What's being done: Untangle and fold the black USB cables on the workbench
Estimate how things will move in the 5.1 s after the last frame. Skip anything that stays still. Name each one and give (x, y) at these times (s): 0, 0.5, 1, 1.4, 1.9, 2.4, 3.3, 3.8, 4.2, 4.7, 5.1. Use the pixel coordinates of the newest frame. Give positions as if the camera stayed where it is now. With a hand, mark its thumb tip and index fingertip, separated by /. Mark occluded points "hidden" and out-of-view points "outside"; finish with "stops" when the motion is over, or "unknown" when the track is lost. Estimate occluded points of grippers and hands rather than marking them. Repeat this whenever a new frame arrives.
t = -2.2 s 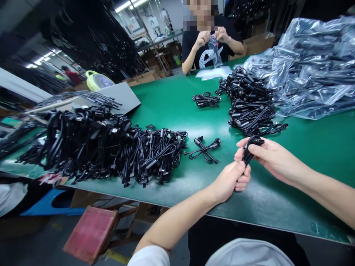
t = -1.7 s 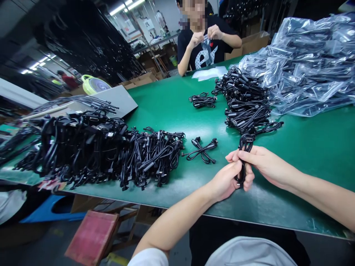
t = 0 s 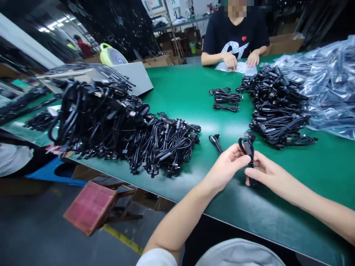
folded black USB cable: (249, 157) (263, 170) (263, 170) (263, 171) (264, 172) (264, 177) (311, 157) (303, 155) (286, 164) (283, 171) (281, 179)
folded black USB cable: (219, 149) (219, 149) (219, 149) (219, 149) (219, 149) (219, 149) (219, 149) (219, 149) (223, 153) (251, 158) (262, 171)
left hand: (252, 155)/(249, 151) (259, 161)/(244, 153) (262, 163)/(250, 148) (268, 173)/(258, 151) (270, 177)/(259, 152) (265, 168)/(258, 149) (272, 179)/(258, 174) (273, 181)/(257, 175) (234, 149)/(225, 143) (260, 164)/(248, 146) (249, 152)/(247, 140)
right hand: (244, 168)/(238, 157) (255, 177)/(251, 186) (256, 174)/(251, 184) (258, 179)/(263, 190) (259, 181)/(263, 192) (258, 172)/(254, 184) (285, 150)/(287, 150) (278, 146)/(291, 153) (262, 159)/(262, 158) (259, 159)/(249, 155) (258, 170)/(246, 172)

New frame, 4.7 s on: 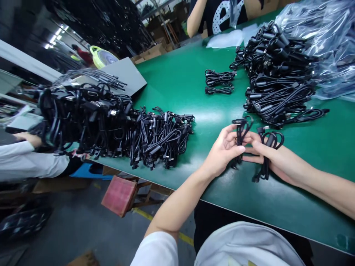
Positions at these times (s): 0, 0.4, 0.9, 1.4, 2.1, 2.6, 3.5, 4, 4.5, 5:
folded black USB cable: (268, 153) (269, 164) (269, 163) (267, 156) (268, 157) (296, 134) (305, 134) (300, 133) (280, 146) (280, 147)
folded black USB cable: (240, 142) (251, 155) (250, 156) (254, 161) (254, 162) (273, 135) (275, 134) (274, 135) (248, 146) (250, 149)
left hand: (250, 147)/(239, 129) (236, 136)/(236, 123) (238, 138)/(241, 128) (249, 148)/(250, 133) (245, 141)/(241, 136) (262, 171)/(250, 156) (259, 160)/(252, 156) (261, 162)/(256, 150) (256, 154)/(256, 153) (256, 154)/(258, 162)
right hand: (249, 142)/(240, 139) (247, 154)/(237, 158) (249, 154)/(236, 155) (247, 154)/(245, 156) (246, 149)/(248, 157) (267, 124)/(265, 130) (271, 125)/(274, 135) (267, 128)/(270, 138) (258, 132)/(264, 144) (257, 135)/(265, 142)

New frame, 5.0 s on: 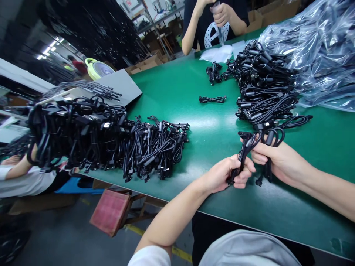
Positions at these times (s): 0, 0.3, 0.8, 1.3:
left hand: (247, 162)/(251, 169) (240, 149)/(249, 163) (247, 156)/(254, 169) (244, 152)/(253, 168)
right hand: (247, 143)/(255, 149) (249, 141)/(251, 144) (246, 144)/(257, 149) (248, 141)/(254, 143)

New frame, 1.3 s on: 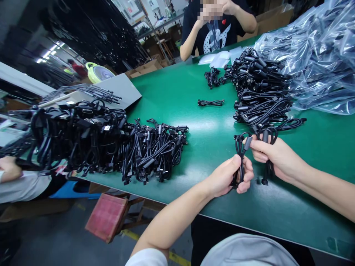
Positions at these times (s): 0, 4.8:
heap of cables in clear bags: (312, 59) outside
left hand: (241, 153)/(250, 169) outside/(342, 57)
right hand: (245, 143)/(250, 145) outside

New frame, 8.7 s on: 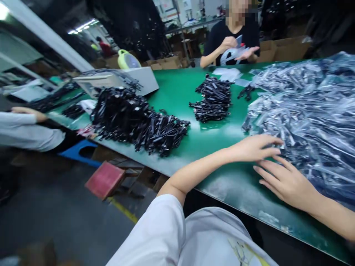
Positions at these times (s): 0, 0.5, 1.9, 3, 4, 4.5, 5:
heap of cables in clear bags: (308, 118) (255, 119) stops
folded black USB cable: hidden (161, 135) (235, 160) (233, 168) (232, 171) (231, 171) (251, 156)
left hand: (280, 149)/(288, 146) (168, 137)/(163, 127) (227, 155)/(226, 149) (226, 155)/(229, 149) (228, 154)/(230, 152) (228, 157)/(233, 153) (235, 175)/(231, 169)

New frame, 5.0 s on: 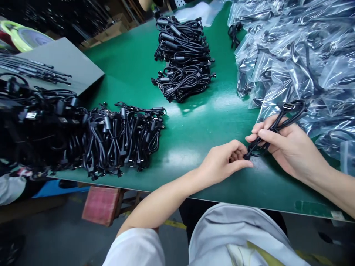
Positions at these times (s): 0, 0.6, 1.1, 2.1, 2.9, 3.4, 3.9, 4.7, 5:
folded black USB cable: (275, 130) (275, 132) (275, 134) (274, 138) hidden hidden hidden (258, 160) (258, 160)
folded black USB cable: hidden hidden hidden hidden hidden (151, 125) (192, 150) (242, 159) (243, 159)
left hand: (256, 167)/(244, 156) (244, 149)/(246, 159) (245, 150)/(245, 165) (248, 152)/(249, 170) (225, 142)/(227, 134) (164, 129)/(161, 119) (181, 133)/(186, 116) (231, 142)/(222, 134) (234, 143)/(221, 134)
right hand: (258, 129)/(266, 130) (263, 130)/(264, 132) (260, 133)/(262, 136) (256, 131)/(263, 141) unknown

